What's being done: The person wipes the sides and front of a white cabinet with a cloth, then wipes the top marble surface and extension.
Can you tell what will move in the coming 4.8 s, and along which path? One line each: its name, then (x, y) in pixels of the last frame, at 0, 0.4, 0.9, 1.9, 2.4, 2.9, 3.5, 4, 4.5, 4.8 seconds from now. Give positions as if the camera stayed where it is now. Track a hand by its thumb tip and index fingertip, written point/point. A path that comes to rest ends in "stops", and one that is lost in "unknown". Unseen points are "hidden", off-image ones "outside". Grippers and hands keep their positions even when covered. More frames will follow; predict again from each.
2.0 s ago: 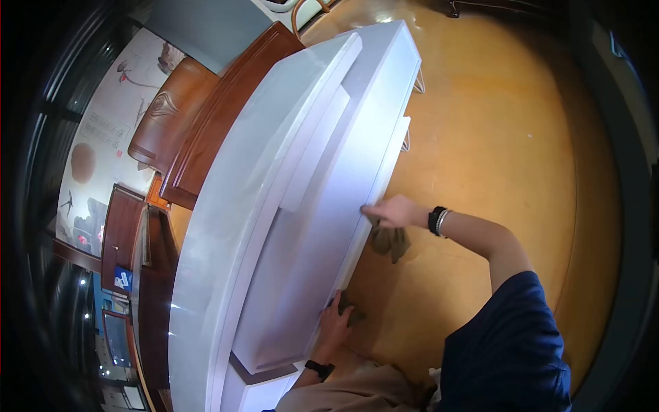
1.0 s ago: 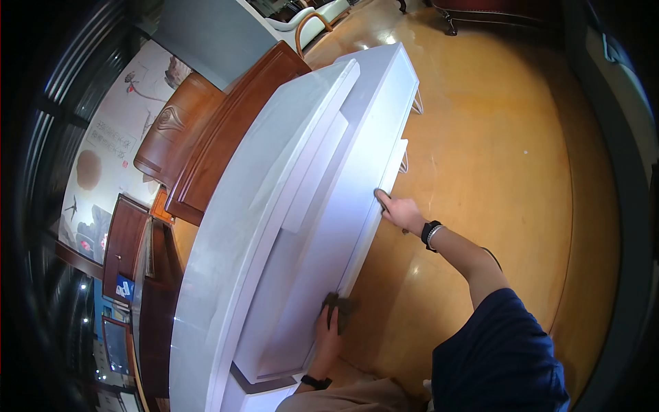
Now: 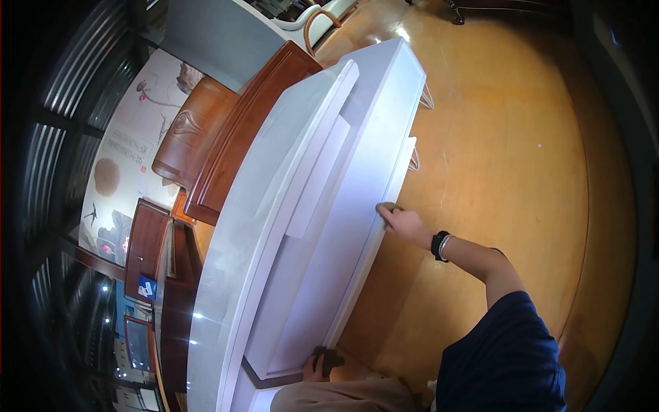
olive green cloth: (387, 208) (386, 217) (383, 219) (492, 275) (512, 216) (504, 138) (348, 136) (357, 120) (381, 61) (379, 57)
olive green cloth: (328, 359) (331, 354) (339, 338) (393, 213) (403, 180) (403, 184) (407, 198) (405, 191) (398, 187) (363, 185)
left hand: (331, 369)/(322, 355) (327, 358)/(323, 349) (337, 343)/(329, 330) (389, 221)/(386, 203) (399, 184)/(397, 170) (401, 189)/(399, 176) (402, 189)/(402, 174) (406, 198)/(404, 183) (395, 195)/(391, 181) (368, 194)/(364, 182)
right hand: (388, 225)/(380, 206) (385, 234)/(377, 215) (379, 235)/(375, 217) (500, 263)/(502, 253) (513, 211)/(518, 202) (508, 118)/(512, 118) (342, 148)/(354, 128) (356, 137)/(358, 116) (371, 72)/(375, 59) (376, 67)/(377, 53)

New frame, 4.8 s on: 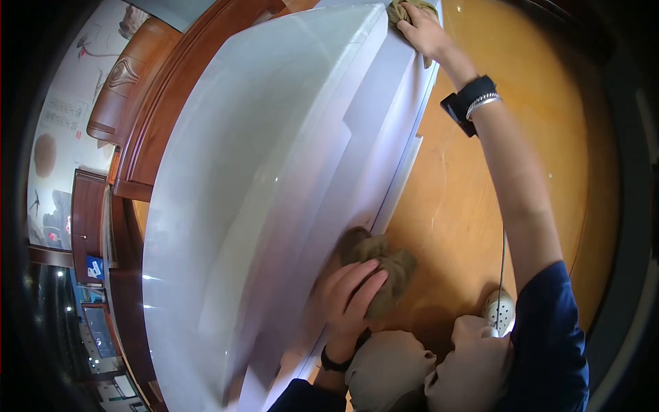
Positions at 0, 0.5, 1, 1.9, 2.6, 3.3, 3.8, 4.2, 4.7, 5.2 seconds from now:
olive green cloth: (408, 12) (376, 150) (390, 147) (396, 131) (375, 156) (374, 166) (404, 129) (400, 151) (402, 166) (401, 164)
olive green cloth: (377, 269) (310, 295) (314, 290) (317, 290) (316, 290) (315, 289) (319, 289) (361, 261) (372, 260) (377, 260)
left hand: (383, 284)/(380, 270) (297, 309)/(286, 292) (299, 296)/(288, 281) (297, 291)/(287, 285) (298, 288)/(288, 284) (298, 292)/(290, 289) (307, 288)/(301, 288) (366, 271)/(370, 261) (380, 268)/(385, 256) (381, 270)/(390, 259)
right hand: (400, 26)/(405, 6) (368, 181)/(384, 147) (383, 184)/(387, 153) (389, 157)/(396, 127) (366, 198)/(377, 158) (373, 198)/(373, 167) (386, 156)/(388, 126) (395, 172)/(400, 145) (395, 189)/(404, 163) (392, 183)/(402, 165)

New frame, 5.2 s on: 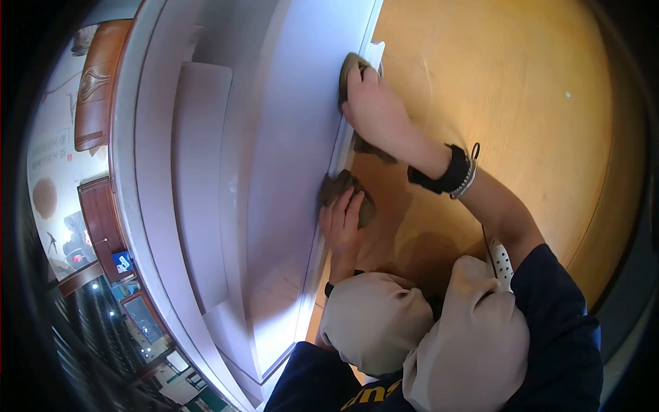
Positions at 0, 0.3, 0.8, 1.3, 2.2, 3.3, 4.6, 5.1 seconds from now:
olive green cloth: (354, 78) (349, 70) (348, 87) (367, 127) (385, 114) (355, 176) (360, 209) (337, 227)
olive green cloth: (346, 197) (346, 197) (348, 195) (343, 196) (327, 245) (333, 245) (320, 287) (333, 257)
left hand: (353, 207)/(361, 194) (353, 207)/(359, 193) (357, 207)/(361, 193) (357, 207)/(357, 194) (340, 249)/(333, 239) (346, 244)/(340, 239) (332, 282)/(318, 279) (351, 274)/(335, 247)
right hand: (347, 103)/(358, 79) (346, 96)/(358, 74) (342, 118)/(355, 91) (358, 145)/(358, 123) (381, 116)/(378, 94) (368, 193)/(351, 171) (366, 226)/(353, 205) (352, 237)/(332, 229)

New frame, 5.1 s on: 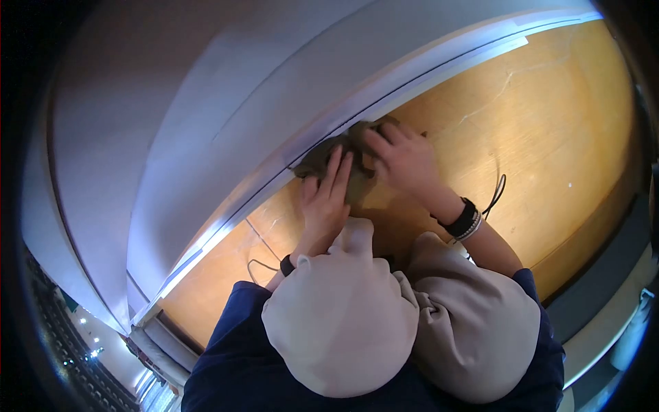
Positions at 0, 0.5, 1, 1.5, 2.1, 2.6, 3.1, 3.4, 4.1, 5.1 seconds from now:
olive green cloth: (371, 135) (360, 145) (406, 113) (420, 105) (499, 63) (501, 60) (503, 60) (510, 54) (511, 54) (507, 72)
olive green cloth: (332, 165) (329, 165) (336, 162) (390, 126) (400, 128) (400, 128) (396, 127) stops
left hand: (337, 196)/(348, 155) (331, 194)/(346, 156) (342, 193)/(354, 151) (386, 158)/(405, 113) (392, 160)/(417, 119) stops
right hand: (377, 156)/(366, 133) (372, 168)/(363, 140) (413, 132)/(409, 104) (420, 130)/(426, 100) (477, 76)/(502, 57) (490, 77)/(500, 66) (491, 75)/(501, 66) (509, 60)/(517, 55) (498, 67)/(507, 64) (521, 69)/(519, 62)

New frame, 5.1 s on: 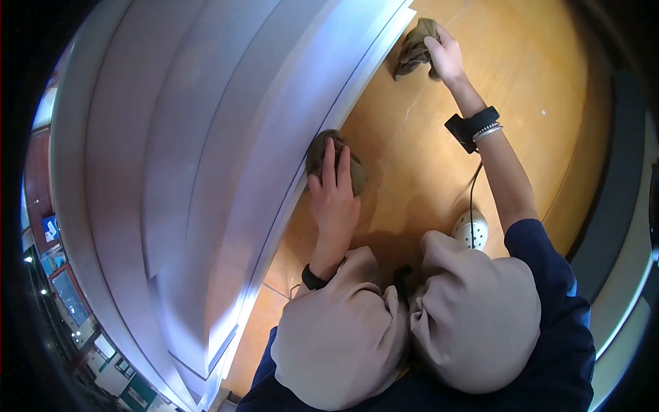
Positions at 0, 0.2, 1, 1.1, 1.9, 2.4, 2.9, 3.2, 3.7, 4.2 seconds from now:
olive green cloth: (416, 48) (414, 40) (413, 54) (416, 51) (402, 47) (405, 41) (401, 45) (366, 105) (366, 106) (371, 103)
right hand: (425, 37)/(422, 31) (420, 29)/(415, 17) (419, 42)/(409, 41) (421, 35)/(413, 32) (396, 50)/(403, 38) (408, 48)/(413, 28) (401, 50)/(406, 26) (372, 130)/(370, 98) (377, 126)/(369, 87) (378, 105)/(371, 70)

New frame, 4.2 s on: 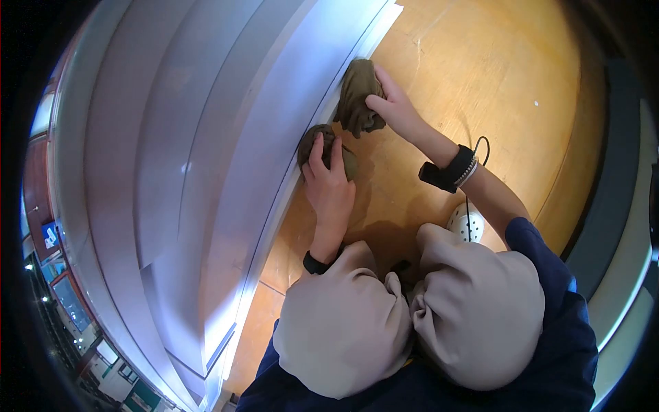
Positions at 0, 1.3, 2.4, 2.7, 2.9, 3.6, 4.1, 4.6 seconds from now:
olive green cloth: (359, 97) (356, 102) (362, 100) (379, 60) (388, 44) (375, 63) (383, 48) (377, 145)
olive green cloth: (325, 151) (326, 152) (326, 152) (326, 152) (327, 152) (326, 152) (360, 188) (337, 192)
left hand: (339, 177)/(339, 140) (339, 176)/(341, 140) (339, 173)/(340, 137) (340, 176)/(341, 139) (339, 176)/(342, 140) (340, 175)/(340, 139) (355, 198)/(360, 171) (331, 204)/(318, 170)
right hand: (365, 98)/(358, 65) (362, 103)/(354, 69) (363, 93)/(360, 66) (384, 46)/(378, 30) (394, 33)/(388, 20) (376, 58)/(384, 30) (373, 61)/(385, 37) (383, 129)/(363, 118)

